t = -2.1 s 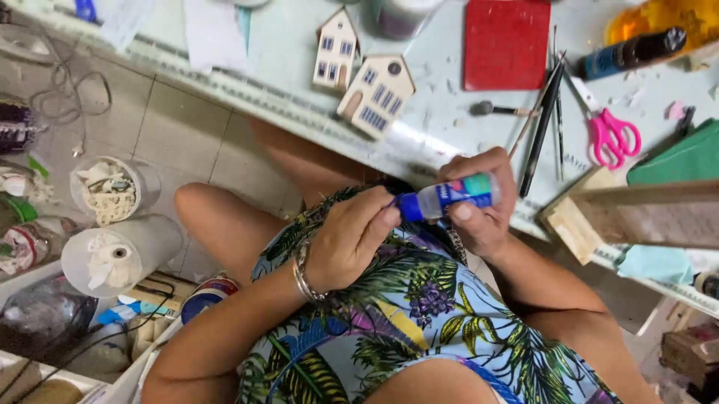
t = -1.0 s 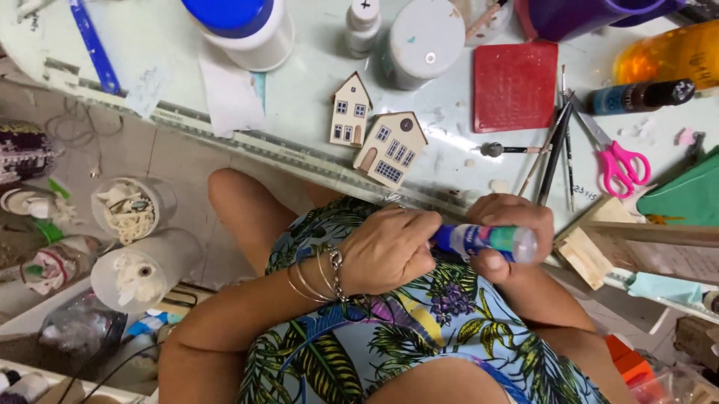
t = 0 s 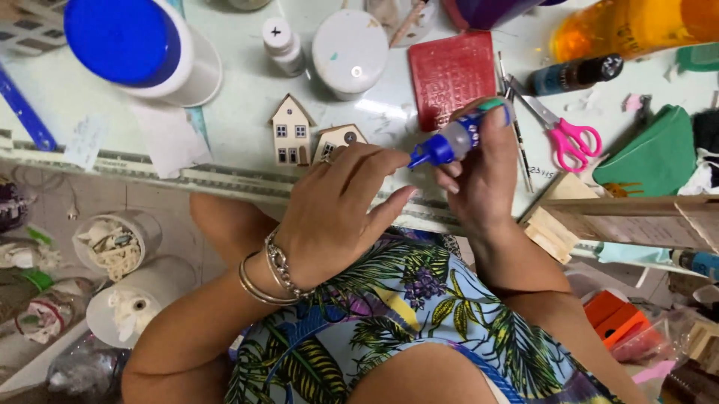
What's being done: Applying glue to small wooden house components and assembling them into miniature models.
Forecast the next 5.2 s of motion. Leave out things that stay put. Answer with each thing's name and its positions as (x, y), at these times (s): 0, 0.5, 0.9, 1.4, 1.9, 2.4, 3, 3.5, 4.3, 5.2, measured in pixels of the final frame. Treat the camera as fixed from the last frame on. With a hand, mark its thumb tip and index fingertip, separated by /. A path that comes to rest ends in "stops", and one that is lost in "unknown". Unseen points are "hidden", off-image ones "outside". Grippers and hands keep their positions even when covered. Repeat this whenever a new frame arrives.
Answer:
small glue bottle with blue nozzle: (461, 137) (456, 135) (460, 144) (433, 133) (408, 170) (416, 173) (406, 182) (421, 184) (435, 201) (400, 167)
left hand: (413, 186)/(403, 161) (416, 175)/(420, 145) (420, 178)/(424, 153) (437, 187)/(394, 119) (426, 182)/(414, 171) (435, 190)/(416, 161) (433, 203)/(413, 169) (365, 196)/(361, 185) (381, 228)/(375, 228) (376, 193)/(373, 176)
right hand: (495, 113)/(455, 107) (488, 111)/(458, 142) (484, 116)/(470, 141) (457, 135)/(451, 135) (429, 178)/(433, 161) (440, 183)/(445, 173) (421, 202)/(425, 171) (443, 198)/(435, 161) (459, 200)/(443, 171) (414, 167)/(395, 142)

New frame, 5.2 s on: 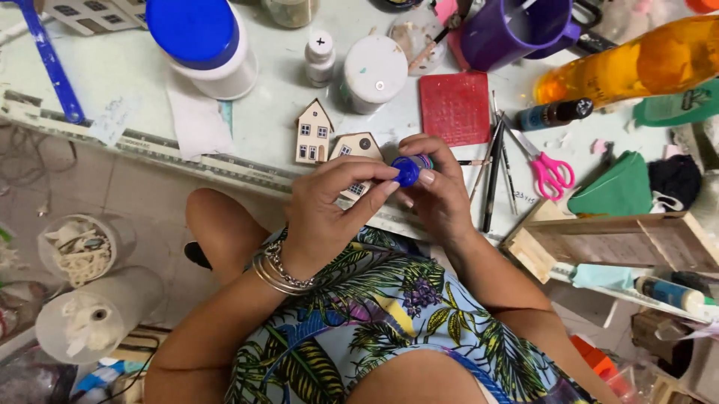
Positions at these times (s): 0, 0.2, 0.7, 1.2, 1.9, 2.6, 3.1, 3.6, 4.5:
small glue bottle with blue nozzle: (412, 168) (411, 168) (413, 170) (419, 171) (436, 185) (447, 190) (488, 168) (379, 226) (154, 146)
left hand: (394, 184)/(394, 168) (396, 184)/(401, 171) (406, 186)/(416, 177) (404, 192)/(419, 175) (375, 201)/(382, 200) (395, 215)/(392, 210) (364, 211)/(380, 178) (347, 218)/(360, 217) (199, 154)/(175, 142)
right hand: (423, 172)/(404, 152) (427, 170)/(407, 149) (430, 171)/(407, 154) (428, 175)/(409, 153) (450, 186)/(455, 166) (471, 190)/(469, 170) (485, 190)/(491, 153) (415, 248)/(401, 206) (453, 351)/(453, 340)

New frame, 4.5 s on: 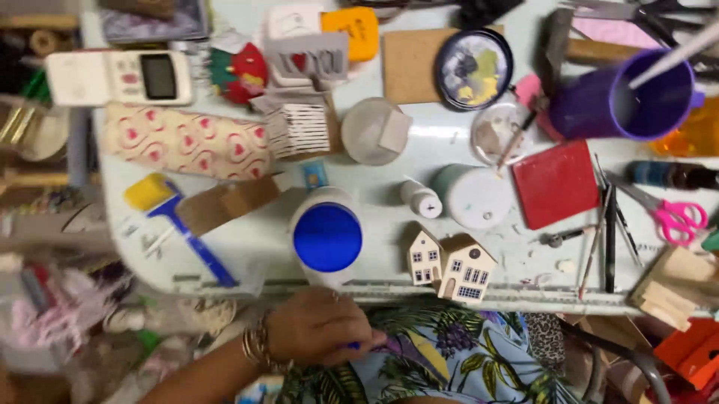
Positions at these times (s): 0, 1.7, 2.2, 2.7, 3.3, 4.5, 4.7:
small glue bottle with blue nozzle: (353, 345) (285, 366) (233, 400) outside outside (498, 384) (500, 385)
red tomato pincushion: (238, 74) hidden hidden hidden (567, 311) (549, 306) (549, 306)
left hand: (384, 340)/(365, 336) (312, 338)/(296, 359) (264, 376)/(239, 390) (441, 402)/(440, 391) outside (507, 385)/(514, 379) (507, 385)/(515, 380)

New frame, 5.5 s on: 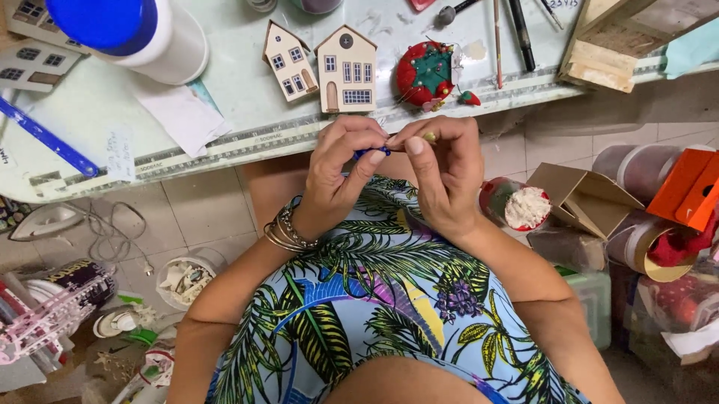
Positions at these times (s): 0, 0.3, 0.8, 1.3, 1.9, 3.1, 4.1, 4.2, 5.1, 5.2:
small glue bottle with blue nozzle: (370, 155) (370, 154) (369, 152) (370, 154) (368, 151) (303, 174) (542, 119) (527, 126) (507, 153) (505, 152)
pin with yellow head: (416, 140) (420, 135) (425, 134) (420, 124) (454, 134) (476, 50) stops
left hand: (377, 150)/(386, 142) (378, 150)/(387, 143) (376, 147)/(386, 140) (378, 149)/(388, 142) (376, 146)/(387, 138) (311, 181)/(310, 153) (322, 89)/(316, 75) (330, 71)/(324, 60) (324, 42)/(323, 47) (328, 48)/(325, 40)
right hand: (414, 139)/(417, 139) (428, 130)/(422, 129) (426, 132)/(424, 130) (423, 119)/(422, 117) (466, 122)/(468, 119) (502, 68)/(502, 58) (555, 138)/(560, 112) (539, 142)/(544, 116) (517, 172)/(519, 138) (514, 171)/(517, 138)

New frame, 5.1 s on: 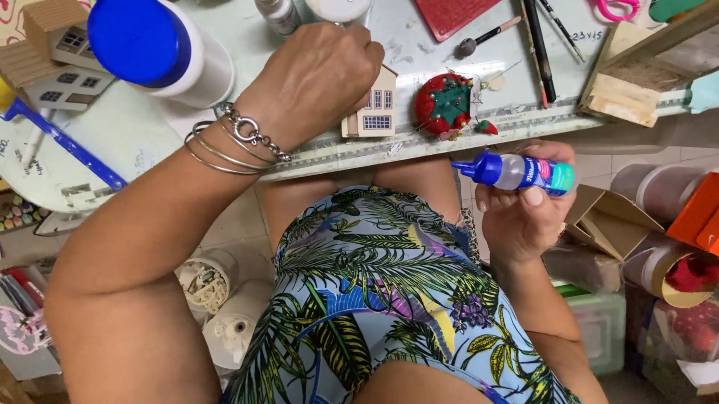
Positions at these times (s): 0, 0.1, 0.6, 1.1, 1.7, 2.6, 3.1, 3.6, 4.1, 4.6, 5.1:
small glue bottle with blue nozzle: (520, 173) (519, 172) (525, 173) (453, 133) (457, 136) (479, 204) (477, 195) stops
left hand: (351, 64)/(350, 69) (354, 70)/(351, 63) (378, 128)/(387, 119) (408, 184)/(417, 186) (404, 178)/(401, 173) (400, 179)/(394, 184) stops
right hand: (529, 191)/(532, 159) (527, 190)/(531, 159) (529, 196)/(545, 162) (428, 171)/(472, 123) (424, 168)/(477, 123) (476, 219)/(506, 189) (476, 205)/(491, 178) (464, 207)/(486, 185) (466, 205)/(488, 186) (467, 208)/(489, 188) (465, 200)/(486, 179)

